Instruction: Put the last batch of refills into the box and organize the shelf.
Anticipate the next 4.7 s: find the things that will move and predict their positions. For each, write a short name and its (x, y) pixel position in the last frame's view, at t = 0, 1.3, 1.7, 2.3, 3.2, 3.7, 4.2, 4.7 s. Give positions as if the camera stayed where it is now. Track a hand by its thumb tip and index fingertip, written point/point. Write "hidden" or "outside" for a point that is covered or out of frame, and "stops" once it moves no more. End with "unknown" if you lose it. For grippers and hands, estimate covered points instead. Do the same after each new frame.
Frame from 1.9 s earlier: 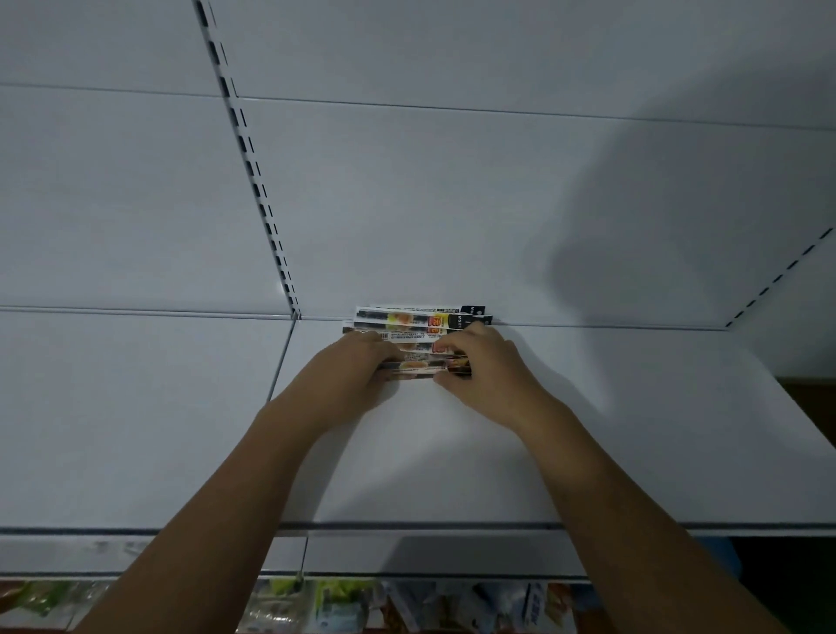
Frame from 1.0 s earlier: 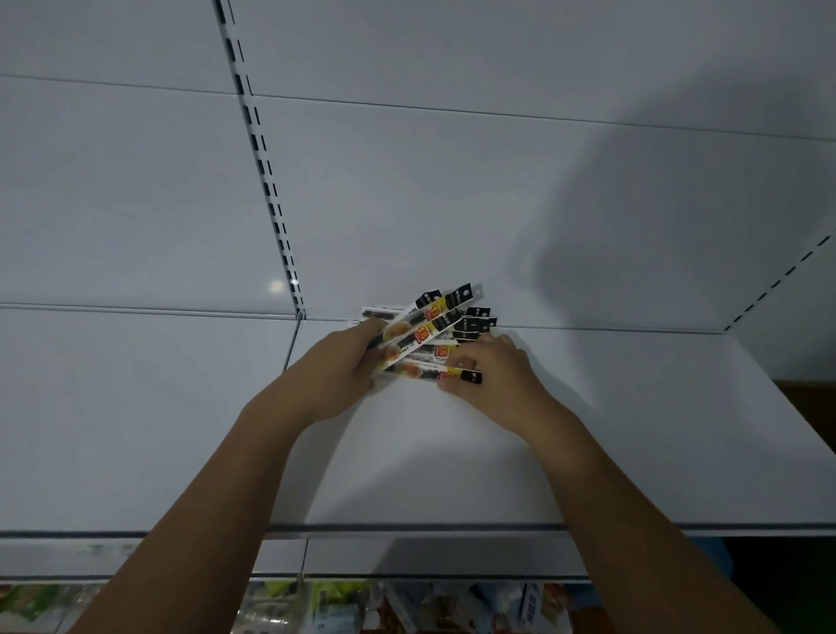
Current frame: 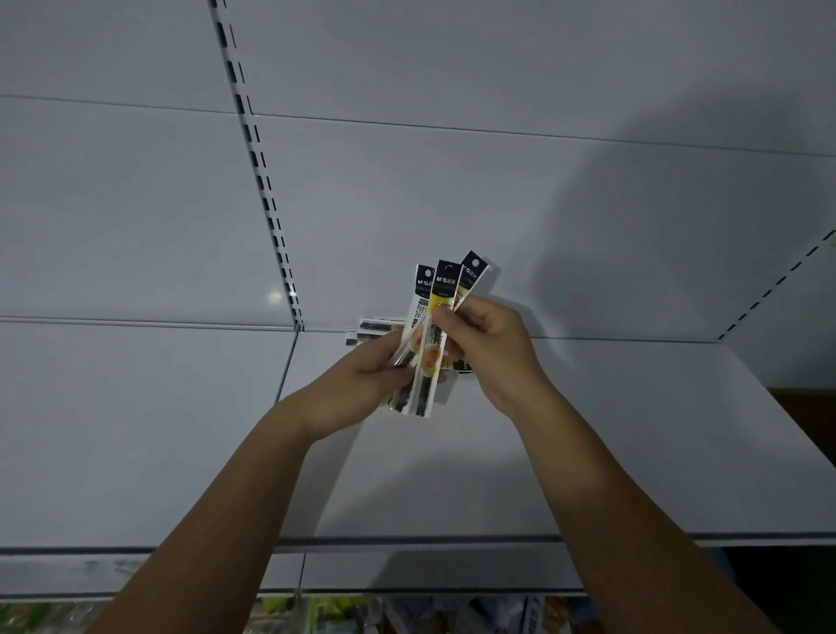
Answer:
bunch of pen refill packets: (428, 337) (400, 342) (359, 328) (324, 325) (387, 314) (404, 322) (379, 315) (330, 312)
left hand: (420, 364)/(446, 344) (441, 346)/(429, 366) (376, 316)/(389, 340) (337, 317)/(351, 341) (428, 316)/(411, 335) (432, 346)/(429, 353) (405, 324)/(406, 340) (352, 308)/(335, 341)
right hand: (438, 313)/(430, 315) (434, 296)/(409, 283) (437, 334)/(433, 321) (427, 341)/(423, 344) (442, 330)/(430, 330) (417, 314)/(433, 286) (418, 305)/(412, 307) (424, 363)/(419, 348)

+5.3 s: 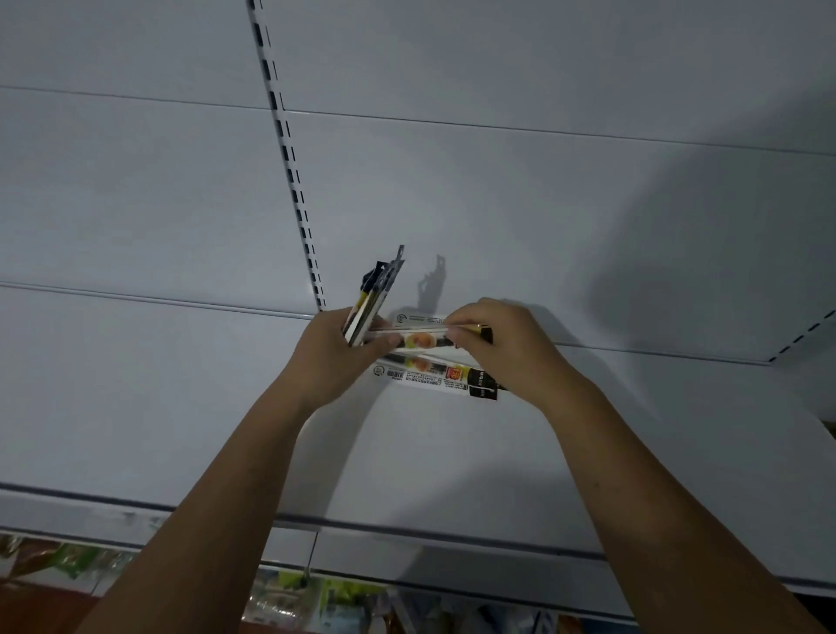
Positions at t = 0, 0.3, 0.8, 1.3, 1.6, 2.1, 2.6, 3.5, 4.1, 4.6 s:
bunch of pen refill packets: (366, 311) (328, 337) (158, 415) outside outside outside outside outside outside outside
pair of pen refill packets: (428, 339) (412, 335) (298, 355) outside outside outside outside outside outside hidden
left hand: (395, 334)/(386, 335) (371, 343)/(374, 363) (185, 399)/(206, 409) outside outside outside outside outside outside outside
right hand: (452, 330)/(442, 327) (440, 303)/(450, 291) (280, 333)/(267, 359) outside outside outside outside outside outside outside

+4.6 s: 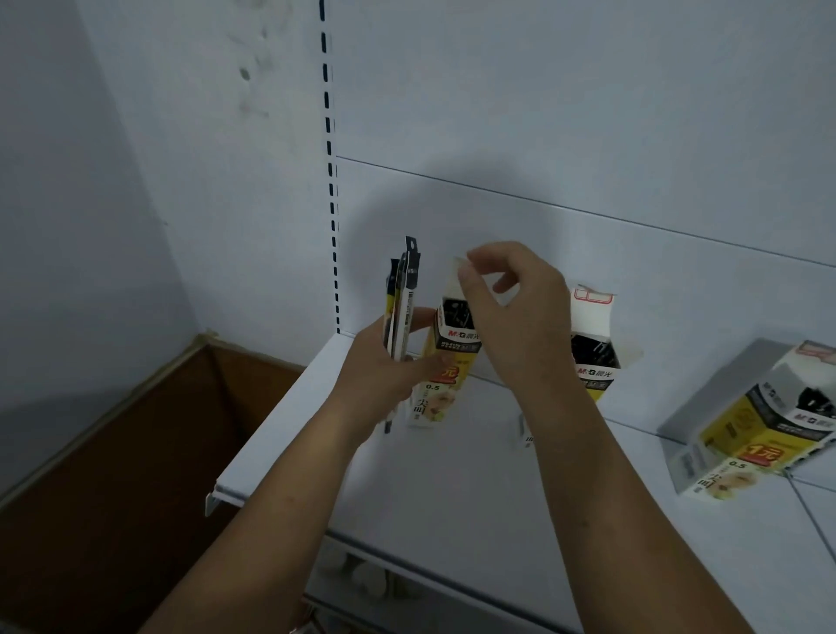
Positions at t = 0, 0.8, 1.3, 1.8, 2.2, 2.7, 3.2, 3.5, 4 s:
bunch of pen refill packets: (398, 320) (369, 349) (353, 359) (363, 355) (351, 341) (386, 328) (400, 327) (393, 326) (383, 326)
pair of pen refill packets: hidden hidden (401, 357) (426, 358) (537, 271) (478, 259) (474, 280) (461, 289) (447, 311)
left hand: (453, 352)/(438, 309) (381, 341)/(395, 357) (393, 362)/(399, 347) (402, 365)/(409, 352) (380, 329)/(384, 358) (437, 349)/(427, 313) (448, 351)/(434, 314) (444, 351)/(435, 316) (436, 352)/(424, 313)
right hand: (466, 262)/(468, 250) (440, 328)/(434, 325) (413, 335)/(408, 348) (441, 337)/(433, 334) (554, 254)/(548, 266) (482, 247)/(478, 245) (477, 258)/(484, 241) (454, 288)/(463, 286) (448, 295)/(448, 297)

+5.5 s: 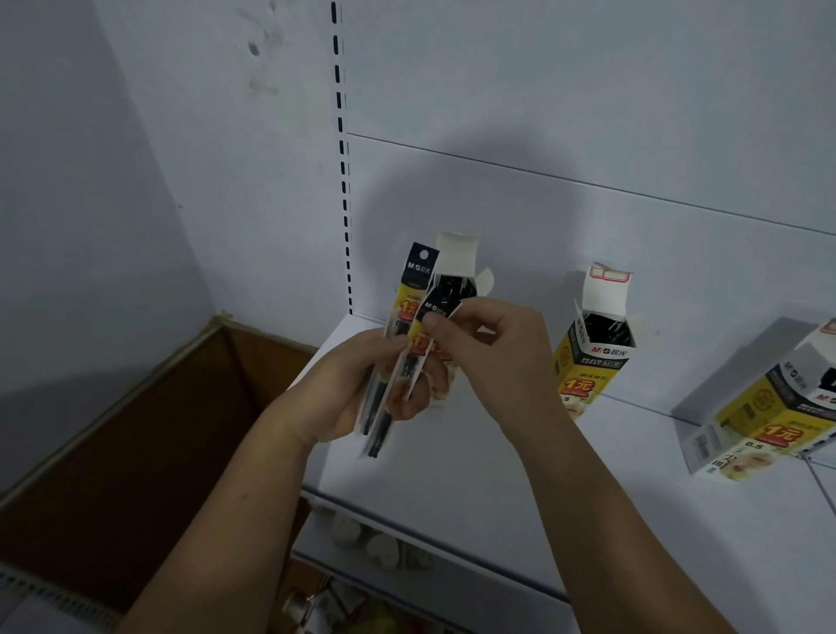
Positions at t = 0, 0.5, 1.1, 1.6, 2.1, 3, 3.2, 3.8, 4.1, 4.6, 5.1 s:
bunch of pen refill packets: (400, 350) (406, 346) (405, 330) (371, 290) (400, 293) (399, 298) (398, 298) (372, 317) (410, 345) (516, 263) (491, 229)
pair of pen refill packets: hidden (434, 351) (454, 339) (560, 208) (460, 258) (447, 289) (444, 288) hidden hidden hidden hidden
left hand: (418, 339)/(445, 358) (419, 344)/(448, 344) (434, 334)/(451, 343) (405, 299)/(414, 301) (447, 321)/(444, 285) (446, 321)/(441, 288) (448, 321)/(441, 283) (378, 306)/(407, 326) (424, 338)/(428, 366) (430, 315)/(437, 310) (452, 350)/(438, 293)
right hand: (437, 317)/(437, 335) (462, 299)/(458, 305) (482, 292)/(499, 272) (579, 183)/(563, 200) (450, 259)/(458, 270) (458, 278)/(446, 283) (455, 283)/(442, 286) (456, 304)/(443, 297) (455, 306)/(438, 315) (562, 231)/(545, 230) (520, 193)/(511, 201)

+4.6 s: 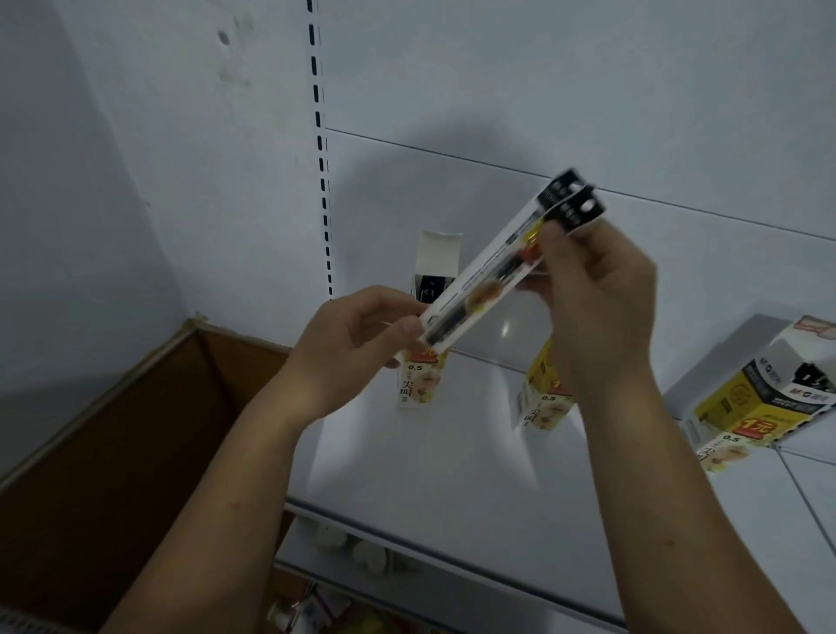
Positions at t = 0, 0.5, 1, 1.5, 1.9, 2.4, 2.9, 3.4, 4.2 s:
bunch of pen refill packets: (503, 264) (477, 229) (463, 240) (443, 274) hidden hidden hidden hidden hidden
left hand: (416, 319)/(423, 313) (438, 353)/(423, 295) (434, 350)/(421, 303) (434, 351)/(418, 303) (433, 353)/(419, 304) (434, 350)/(420, 300) (438, 348)/(427, 295) (481, 390)/(462, 355) unknown
right hand: (549, 232)/(532, 231) (506, 193)/(497, 201) (490, 196)/(484, 195) (447, 249)/(444, 225) (439, 279)/(434, 279) (441, 289)/(431, 301) (463, 290)/(456, 262) (610, 447)/(605, 406) unknown

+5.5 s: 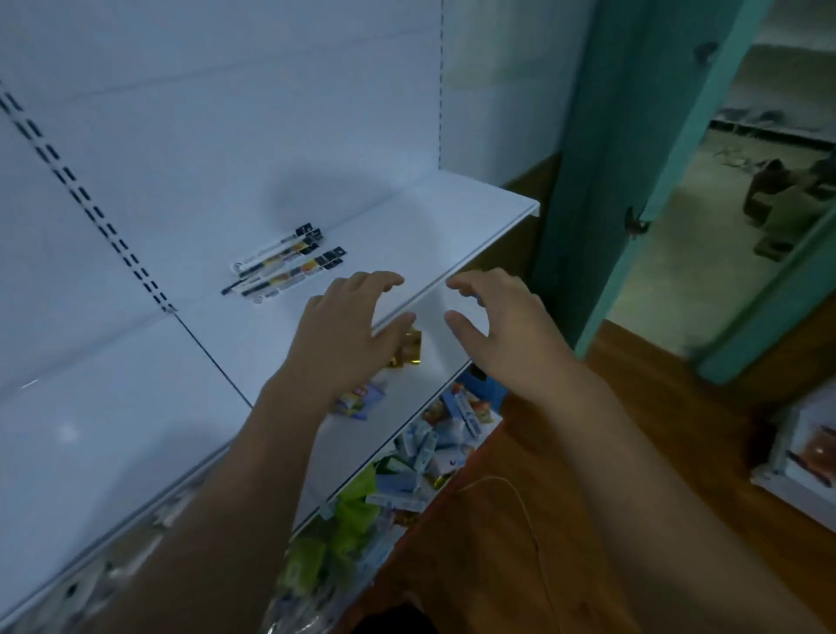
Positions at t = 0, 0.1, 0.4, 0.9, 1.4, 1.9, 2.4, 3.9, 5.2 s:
small bunch of pen refill packets: (295, 275) (295, 275) (295, 275) (298, 277) (303, 276) (296, 258) (260, 261) (256, 252) (213, 275)
left hand: (409, 310)/(400, 277) (383, 292)/(373, 262) (325, 269)/(311, 249) (290, 288)/(271, 269) (302, 285)/(275, 266) (315, 272)/(314, 279) (271, 256)/(278, 264) (273, 229)/(277, 271) (235, 257)/(237, 286)
right hand: (448, 310)/(447, 281) (427, 286)/(426, 260) (363, 255)/(357, 238) (316, 272)/(308, 261) (319, 264)/(319, 262) (306, 243)/(292, 231) (290, 239)/(281, 233) (289, 234)/(284, 230) (291, 274)/(279, 257)

